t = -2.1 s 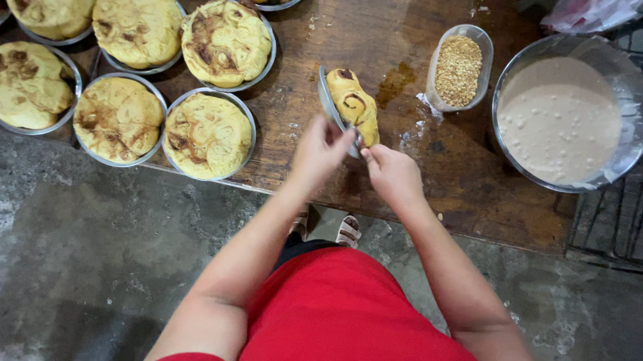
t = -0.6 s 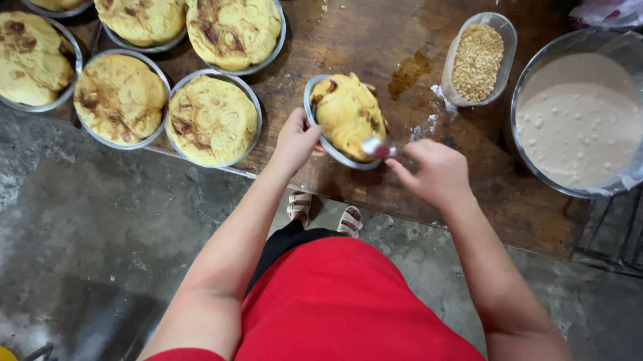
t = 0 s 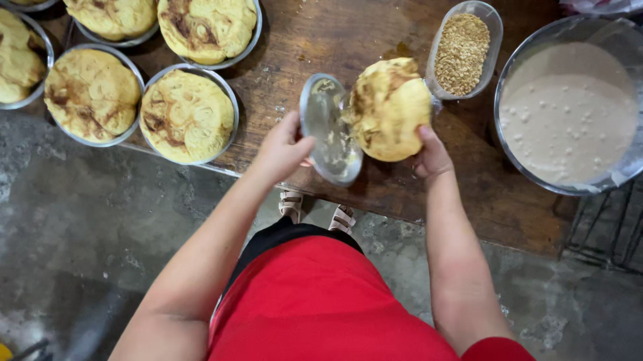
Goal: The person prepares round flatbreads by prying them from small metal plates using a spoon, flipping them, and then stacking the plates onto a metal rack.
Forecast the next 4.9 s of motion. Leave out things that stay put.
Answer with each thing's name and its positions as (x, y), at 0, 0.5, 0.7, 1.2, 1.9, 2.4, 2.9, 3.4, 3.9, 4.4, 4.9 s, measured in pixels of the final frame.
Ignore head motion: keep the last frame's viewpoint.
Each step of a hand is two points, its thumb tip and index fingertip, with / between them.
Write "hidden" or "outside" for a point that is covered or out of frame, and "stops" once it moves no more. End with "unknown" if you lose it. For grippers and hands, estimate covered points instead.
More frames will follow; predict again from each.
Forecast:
metal spoon: (434, 106) (418, 92) (411, 86) (392, 70) (536, 300) outside outside (492, 278) (486, 281) (479, 238) (438, 224)
small round metal plate: (330, 128) (321, 135) (310, 123) (315, 11) outside outside outside outside outside hidden hidden
round yellow swirled flatbread: (390, 109) (328, 130) (318, 119) (323, 7) outside outside outside outside outside hidden hidden
small round metal plate: hidden hidden hidden hidden outside outside outside (485, 174) (419, 168) (380, 175) (381, 177)
round yellow swirled flatbread: hidden hidden hidden hidden outside outside outside (497, 176) (427, 166) (383, 174) (392, 175)
left hand: (313, 140)/(312, 126) (292, 162)/(289, 160) (291, 161)/(287, 159) (308, 71)/(306, 65) (447, 96)/(455, 97) outside outside (438, 220)/(453, 209) (378, 183)/(390, 169) (320, 176)/(319, 163) (360, 195)/(355, 193)
right hand: (422, 125)/(409, 115) (381, 123)/(365, 123) (372, 114)/(385, 106) (371, 87)/(378, 80) (537, 302)/(529, 291) outside outside (484, 278)/(528, 263) (471, 287)/(491, 260) (474, 260)/(468, 254) (459, 247)/(455, 230)

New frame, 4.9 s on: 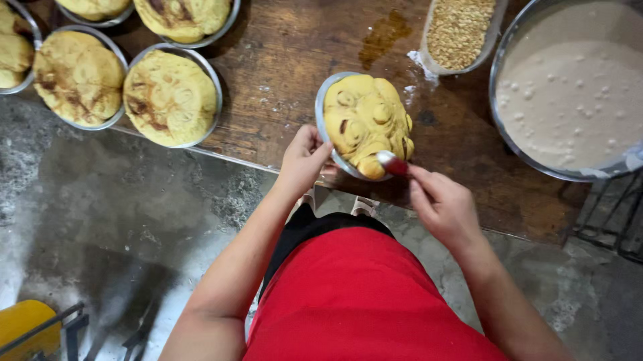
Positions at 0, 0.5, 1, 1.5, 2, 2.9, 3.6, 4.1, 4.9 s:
metal spoon: (394, 163) (369, 152) (364, 131) (360, 139) (369, 136) (349, 146) (358, 129) (364, 147) (373, 123)
small round metal plate: (356, 126) (355, 114) (356, 112) (356, 113) (347, 120) (348, 108) (343, 87) (350, 104) (358, 98)
round yellow swirled flatbread: (367, 123) (369, 112) (373, 111) (370, 112) (356, 119) (360, 105) (353, 84) (364, 101) (377, 96)
left hand: (329, 143)/(325, 142) (336, 129)/(329, 125) (344, 132)/(337, 127) (347, 128)/(340, 122) (325, 109)/(320, 126) (332, 121)/(329, 119) (332, 108)/(333, 97) (342, 98)/(339, 95) (363, 117)/(356, 120)
right hand: (413, 185)/(411, 169) (385, 169)/(389, 169) (383, 149)/(387, 151) (378, 157)/(386, 165) (384, 158)/(387, 159) (373, 166)/(376, 163) (373, 149)/(372, 147) (383, 169)/(387, 171) (384, 145)/(390, 153)

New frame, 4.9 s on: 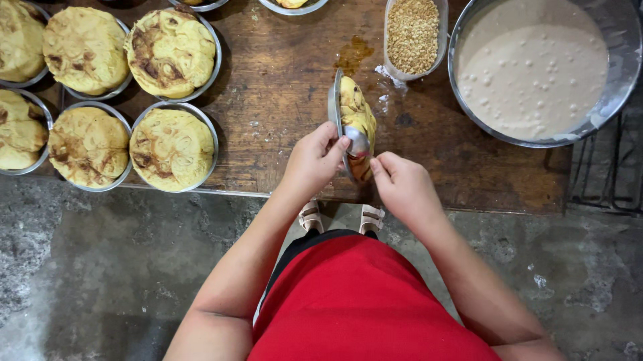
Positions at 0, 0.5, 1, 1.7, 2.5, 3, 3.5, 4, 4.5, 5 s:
metal spoon: (358, 143) (352, 155) (349, 159) (357, 161) (360, 160) (361, 158) (369, 157) (366, 159) (345, 158) (346, 172)
small round metal plate: (341, 125) (340, 123) (339, 124) (344, 117) (347, 130) (344, 130) (342, 112) (342, 111) (332, 125) (332, 132)
round yellow swirled flatbread: (358, 120) (354, 122) (353, 121) (362, 118) (362, 130) (360, 130) (359, 112) (359, 110) (347, 123) (347, 129)
left hand: (348, 140)/(342, 144) (339, 137)/(338, 139) (337, 135)/(337, 139) (352, 155)/(339, 154) (352, 141)/(344, 141) (350, 140)/(343, 139) (352, 150)/(338, 148) (359, 161)/(350, 154) (332, 152)/(325, 152) (328, 147)/(327, 142)
right hand: (372, 161)/(379, 167) (369, 171)/(374, 174) (361, 169)/(367, 173) (367, 169)/(376, 177) (371, 172)/(374, 185) (379, 174)/(385, 181) (380, 167)/(389, 173) (372, 162)/(378, 166) (361, 175)/(369, 179) (358, 182)/(367, 187)

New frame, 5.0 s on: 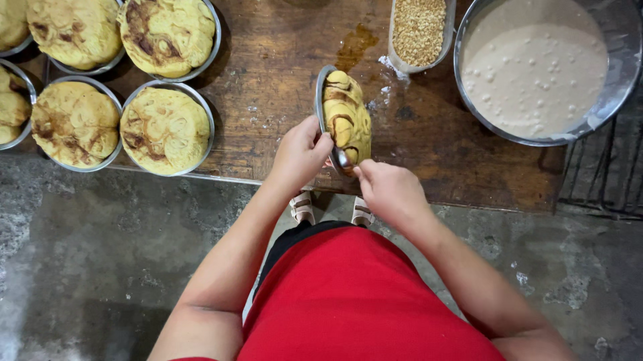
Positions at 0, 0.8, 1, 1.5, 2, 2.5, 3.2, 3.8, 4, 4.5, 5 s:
metal spoon: (344, 160) (343, 166) (350, 171) (345, 152) (353, 149) (348, 154) (347, 153) (354, 159) (352, 158) (355, 153) (368, 164)
small round metal plate: (332, 118) (330, 131) (330, 125) (326, 117) (330, 108) (332, 111) (336, 111) (339, 121) (338, 120) (344, 107) (341, 118)
round yellow swirled flatbread: (347, 116) (344, 125) (345, 122) (342, 111) (344, 101) (345, 107) (352, 109) (352, 116) (351, 115) (361, 108) (356, 113)
left hand: (326, 134)/(326, 129) (321, 131)/(322, 134) (324, 123)/(318, 127) (333, 139)/(322, 136) (342, 139)/(326, 132) (327, 130)/(321, 129) (339, 140)/(330, 142) (334, 122)/(333, 124) (331, 116)/(330, 117) (346, 140)/(338, 142) (340, 117)/(338, 122)
right hand: (356, 171)/(365, 176) (359, 179)/(368, 185) (360, 178)/(369, 184) (362, 169)/(370, 173) (365, 158)/(373, 163) (364, 163)/(374, 166) (358, 164)/(367, 171) (369, 171)/(376, 172) (369, 174)/(376, 177) (365, 165)/(375, 171) (376, 165)/(383, 169)

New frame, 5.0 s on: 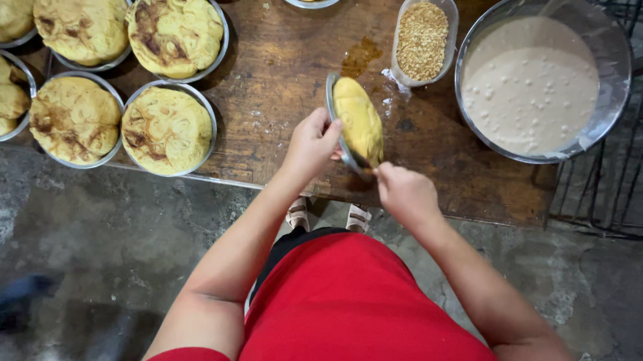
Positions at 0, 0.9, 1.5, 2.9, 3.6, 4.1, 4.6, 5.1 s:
metal spoon: (368, 170) (361, 166) (361, 163) (377, 126) (416, 135) (429, 94) (299, 200) (298, 191)
small round metal plate: (344, 124) (341, 123) (338, 120) (334, 137) (328, 125) (339, 108) (320, 111) (285, 131)
round yellow swirled flatbread: (359, 120) (356, 117) (350, 114) (349, 107) (344, 117) (360, 111) (305, 119) (282, 128)
left hand: (343, 123)/(340, 128) (342, 133)/(328, 129) (332, 127)/(325, 124) (304, 135)/(304, 125) (297, 142)/(298, 127) (307, 144)/(306, 133) (282, 151)/(279, 139) (248, 162)/(250, 148)
right hand: (375, 172)/(382, 176) (373, 173)/(380, 177) (375, 172)/(384, 174) (398, 131)/(408, 135) (429, 152)/(436, 146) (399, 125)/(401, 109) (327, 168)/(291, 157) (310, 145)/(286, 153)

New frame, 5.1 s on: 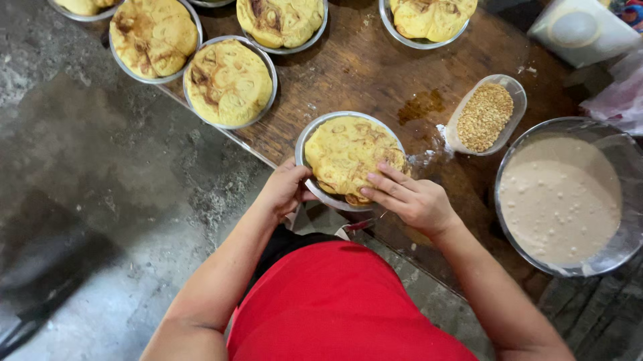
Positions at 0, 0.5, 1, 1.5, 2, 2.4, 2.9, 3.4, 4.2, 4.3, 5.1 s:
metal spoon: (360, 226) (398, 142) (420, 188) (441, 231) (459, 270) outside outside outside (492, 324) (479, 274) (449, 254)
small round metal plate: (349, 159) (350, 75) (350, 82) (351, 71) (386, 58) stops
round yellow swirled flatbread: (354, 157) (357, 75) (354, 81) (354, 70) (388, 56) stops
small round metal plate: hidden hidden hidden hidden hidden outside outside outside (445, 237) (440, 233) (443, 242)
round golden flatbread: hidden hidden hidden hidden hidden outside outside outside (454, 242) (452, 239) (458, 241)
left hand: (311, 173)/(318, 162) (325, 97)/(327, 92) (322, 108)/(326, 110) (327, 104)/(330, 104) (337, 101)/(340, 95) (588, 302)/(599, 305) outside outside (436, 231)/(431, 221) (429, 231)/(423, 222) (441, 244)/(434, 234)
right hand: (389, 191)/(366, 188) (391, 149)/(394, 129) (399, 63)/(401, 67) (393, 51)/(389, 47) (445, 263)/(435, 253) outside outside outside (512, 337)/(492, 324) (482, 302)/(471, 292) (459, 275)/(459, 270)

